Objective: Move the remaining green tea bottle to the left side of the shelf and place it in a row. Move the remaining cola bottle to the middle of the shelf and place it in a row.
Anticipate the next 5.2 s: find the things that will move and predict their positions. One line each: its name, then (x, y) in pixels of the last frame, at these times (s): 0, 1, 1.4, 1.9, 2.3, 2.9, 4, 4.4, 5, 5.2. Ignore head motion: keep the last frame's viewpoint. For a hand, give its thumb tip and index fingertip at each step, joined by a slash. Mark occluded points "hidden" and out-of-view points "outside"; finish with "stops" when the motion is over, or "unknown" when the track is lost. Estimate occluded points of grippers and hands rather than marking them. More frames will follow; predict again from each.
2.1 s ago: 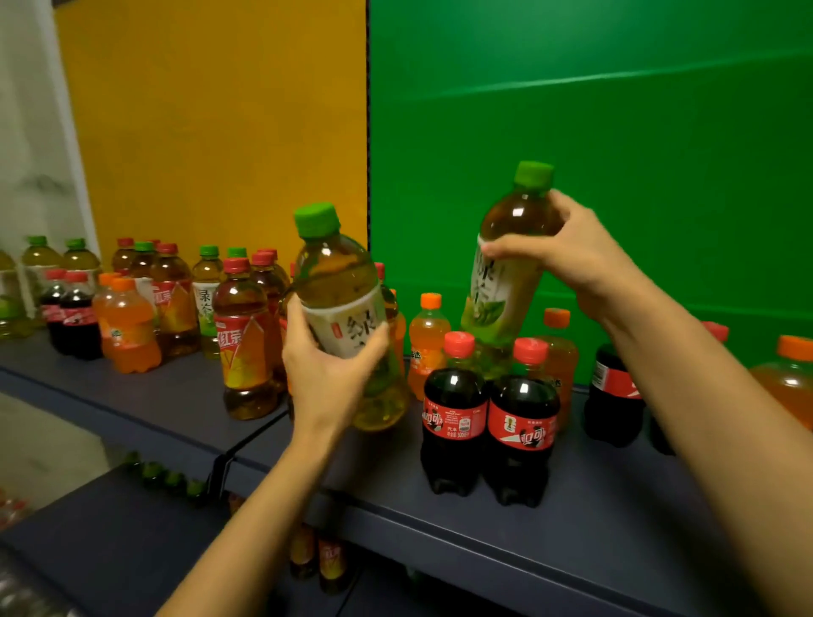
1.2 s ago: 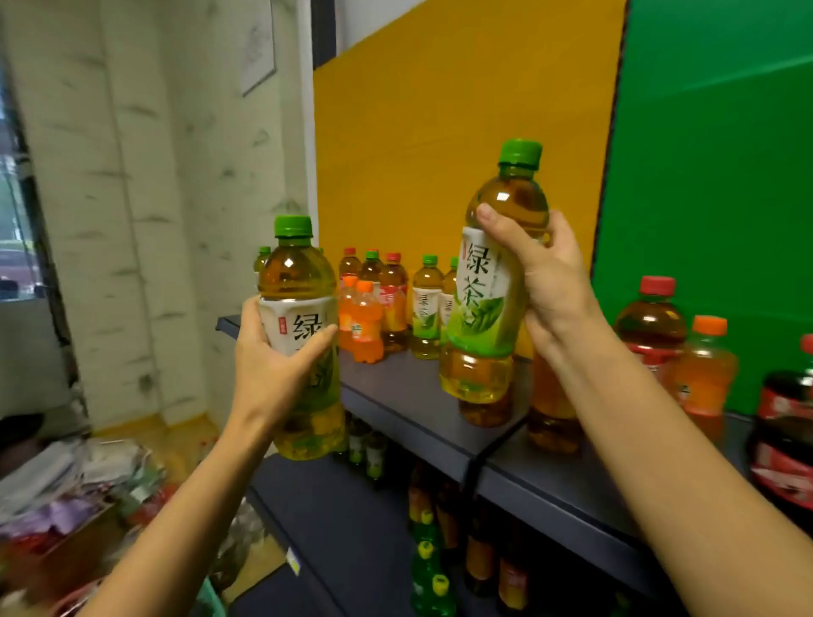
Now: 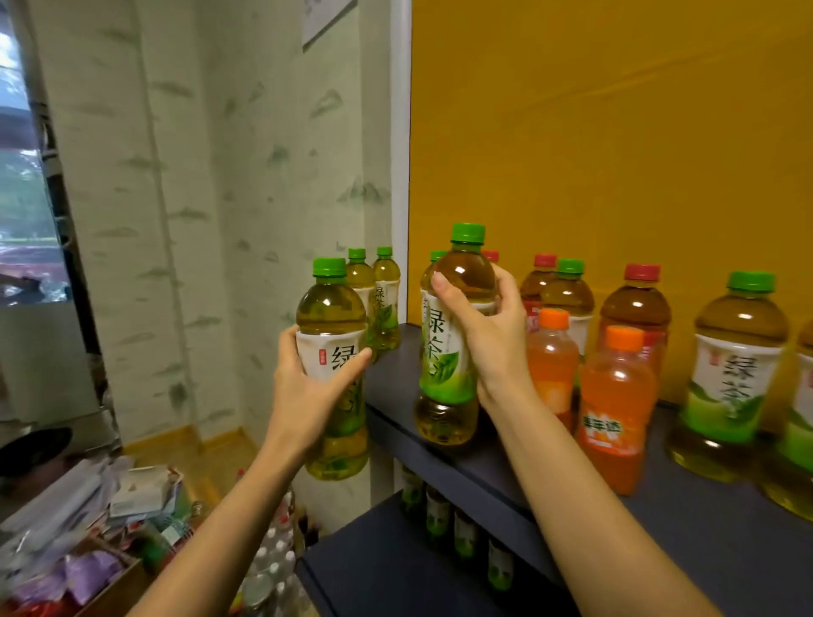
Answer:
green tea bottle: (333, 369) (303, 298) (313, 297) (307, 297) (307, 297) (307, 297) hidden hidden hidden hidden
green tea bottle: (455, 337) (397, 313) stops
small cola bottle: (450, 351) (450, 351) (450, 351) (450, 351) (451, 349) (427, 354) hidden hidden hidden hidden
small cola bottle: (493, 365) (493, 365) (493, 365) (493, 365) (490, 358) (490, 384) hidden hidden hidden hidden
left hand: (368, 354)/(328, 319) (322, 297)/(322, 279) (330, 300)/(330, 284) (389, 323)/(391, 294) (458, 368)/(469, 334) (435, 361)/(449, 339) unknown
right hand: (428, 279)/(461, 264) (372, 279)/(406, 275) (380, 286)/(413, 276) (433, 311)/(440, 288) (456, 337)/(486, 297) (440, 356)/(479, 343) unknown

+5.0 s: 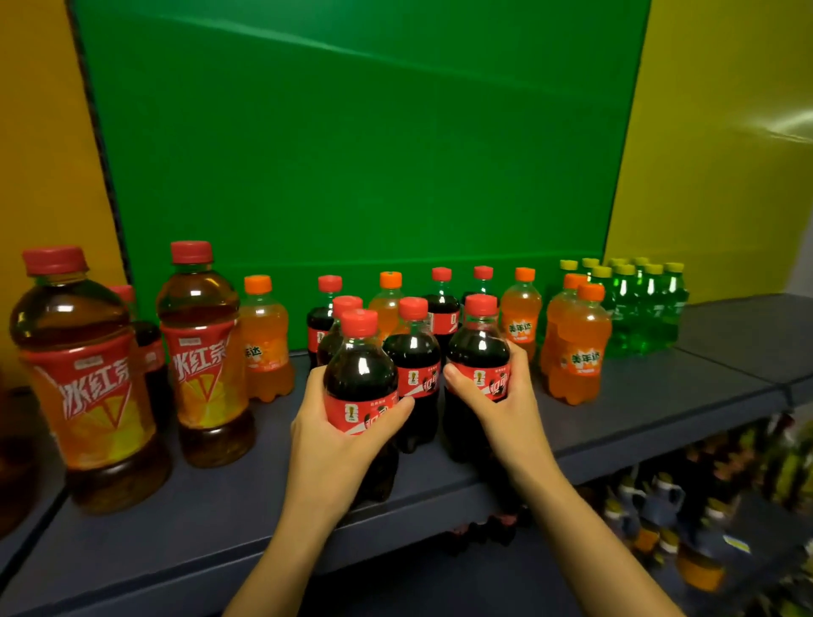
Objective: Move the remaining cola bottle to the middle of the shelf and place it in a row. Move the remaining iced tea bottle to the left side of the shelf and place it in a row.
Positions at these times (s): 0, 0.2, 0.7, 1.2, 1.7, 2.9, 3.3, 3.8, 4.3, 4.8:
small cola bottle: (361, 401) (374, 391) (374, 373) (362, 370) (357, 360) stops
small cola bottle: (479, 375) (472, 363) (439, 353) (416, 352) (411, 361) stops
red-label iced tea bottle: (89, 379) (89, 379) (89, 379) (89, 379) (89, 379) outside outside outside outside outside
red-label iced tea bottle: (206, 354) (206, 354) (206, 354) (206, 354) (206, 354) (30, 417) outside outside outside outside
left hand: (414, 410)/(374, 359) (429, 398)/(379, 351) (419, 376)/(357, 352) (397, 368)/(327, 342) (146, 391)/(15, 365) outside outside outside outside outside
right hand: (448, 373)/(475, 332) (448, 362)/(470, 323) (420, 360)/(441, 322) (406, 351)/(429, 306) (283, 327)/(280, 274) outside/(4, 356) outside outside outside outside

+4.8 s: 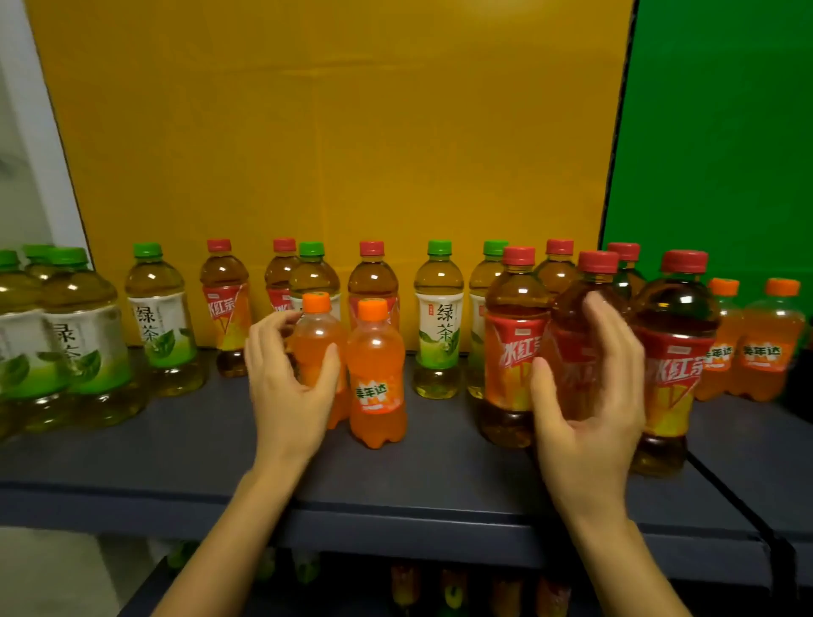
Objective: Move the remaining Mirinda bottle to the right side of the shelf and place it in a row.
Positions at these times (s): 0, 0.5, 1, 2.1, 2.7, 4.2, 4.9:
orange Mirinda bottle: (318, 359) (320, 362) (323, 386) outside outside outside outside
orange Mirinda bottle: (375, 373) (375, 371) (412, 410) outside outside outside outside
left hand: (333, 342)/(303, 310) (356, 380)/(325, 337) (365, 397)/(342, 348) outside outside outside outside
right hand: (542, 354)/(589, 296) (329, 385)/(384, 340) (368, 401)/(406, 376) outside outside outside outside

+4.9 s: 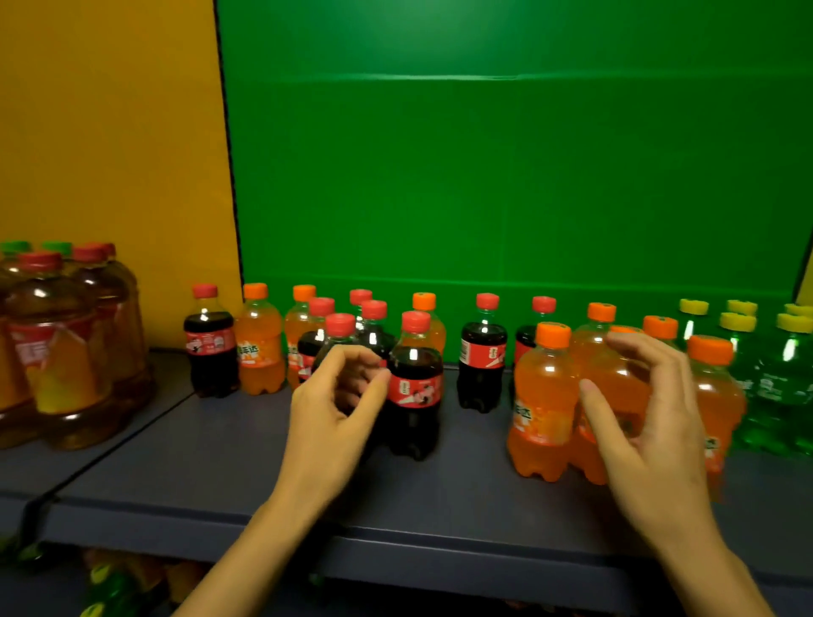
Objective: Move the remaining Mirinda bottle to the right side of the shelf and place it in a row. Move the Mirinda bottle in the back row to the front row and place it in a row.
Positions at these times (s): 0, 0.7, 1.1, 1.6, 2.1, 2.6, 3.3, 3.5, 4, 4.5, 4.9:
orange Mirinda bottle: (259, 338) (259, 338) (261, 337) (268, 341) (247, 219) (460, 339) (513, 414) (513, 407) stops
orange Mirinda bottle: (300, 333) (300, 333) (303, 340) (310, 342) (348, 186) (596, 335) (618, 437) (609, 426) (596, 414) (596, 421) (596, 421)
left hand: (389, 372)/(388, 368) (275, 308)/(240, 270) (282, 311)/(254, 276) (293, 337)/(267, 305) (285, 210)/(248, 168) (515, 339)/(476, 281) (569, 418)/(506, 351) (567, 412)/(508, 353) (573, 417)/(511, 352) (512, 268)/(487, 250) (486, 341)/(485, 307)
right hand: (587, 377)/(601, 329) (376, 259)/(381, 247) (290, 309)/(311, 292) (289, 331)/(305, 307) (308, 178)/(349, 160) (565, 304)/(573, 254) (595, 426)/(642, 369) (599, 415)/(644, 359) (589, 403)/(628, 346) (553, 272)/(545, 253) (547, 325)/(535, 313)

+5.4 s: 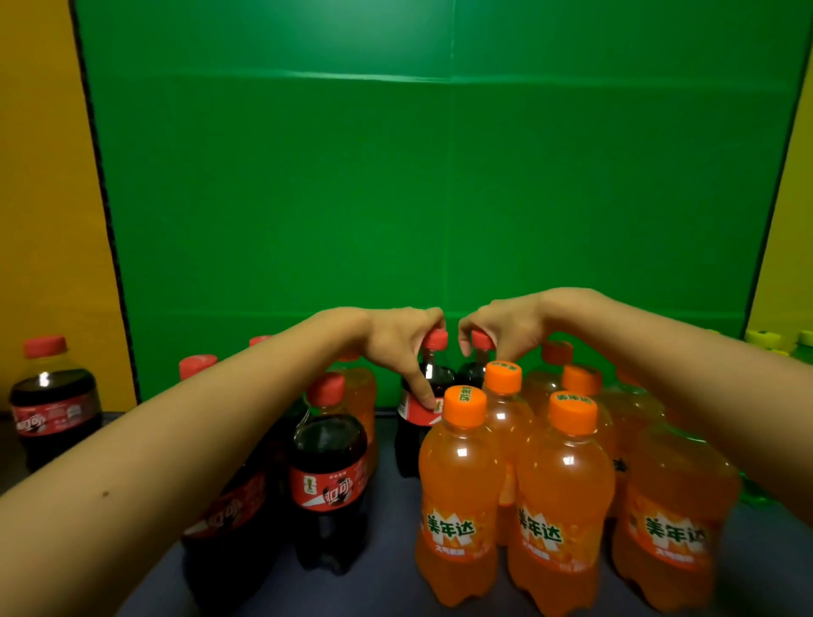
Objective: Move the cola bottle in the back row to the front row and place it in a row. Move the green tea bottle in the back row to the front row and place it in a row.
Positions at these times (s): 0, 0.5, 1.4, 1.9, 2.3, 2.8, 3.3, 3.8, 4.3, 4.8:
small cola bottle: (426, 401) (380, 202) outside (35, 482) (48, 472) (36, 483) stops
small cola bottle: (476, 366) (466, 210) (126, 596) (127, 527) (135, 522) outside hidden hidden hidden hidden
left hand: (437, 399)/(440, 339) (413, 169)/(387, 146) outside (43, 466)/(21, 397) (48, 470)/(8, 394) outside unknown
right hand: (487, 378)/(466, 354) (438, 197)/(461, 146) (106, 568)/(202, 455) (110, 501)/(204, 422) (131, 497)/(212, 401) outside outside outside outside outside

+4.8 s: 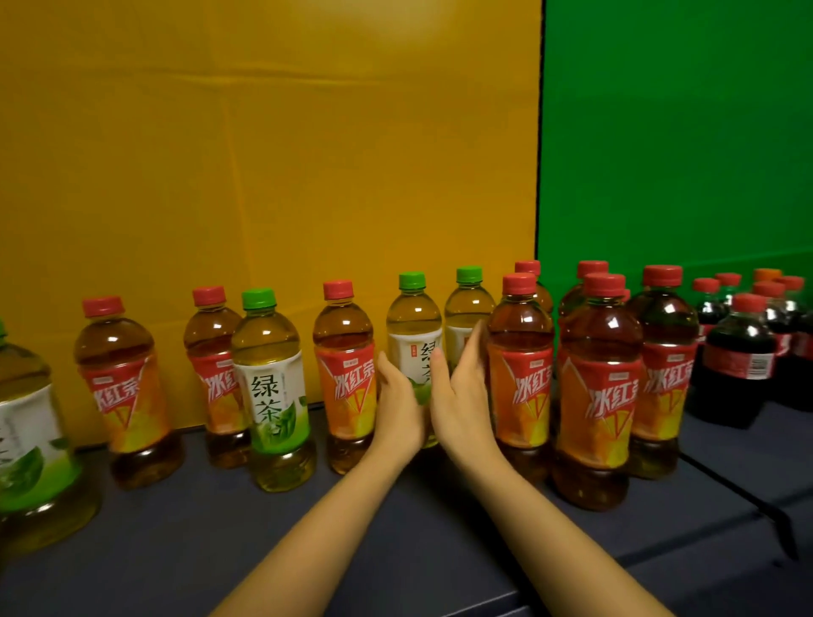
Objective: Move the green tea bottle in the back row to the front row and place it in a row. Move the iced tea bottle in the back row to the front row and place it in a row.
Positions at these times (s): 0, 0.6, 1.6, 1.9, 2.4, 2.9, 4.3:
green tea bottle: (413, 354) (414, 365) (323, 433) (154, 480) outside outside outside
green tea bottle: (467, 321) (465, 339) (433, 388) (334, 413) (158, 460) (135, 465) (130, 466)
red-label iced tea bottle: (127, 391) (127, 391) (127, 391) (127, 391) (127, 391) (127, 391) (111, 340)
left hand: (402, 346)/(402, 343) (436, 404)/(398, 372) (370, 466)/(311, 401) (225, 525)/(143, 466) outside outside (92, 355)/(119, 328)
right hand: (431, 344)/(481, 309) (443, 355)/(440, 359) (390, 425)/(423, 378) (267, 478)/(304, 398) (1, 548)/(106, 454) outside/(100, 415) (196, 348)/(207, 317)

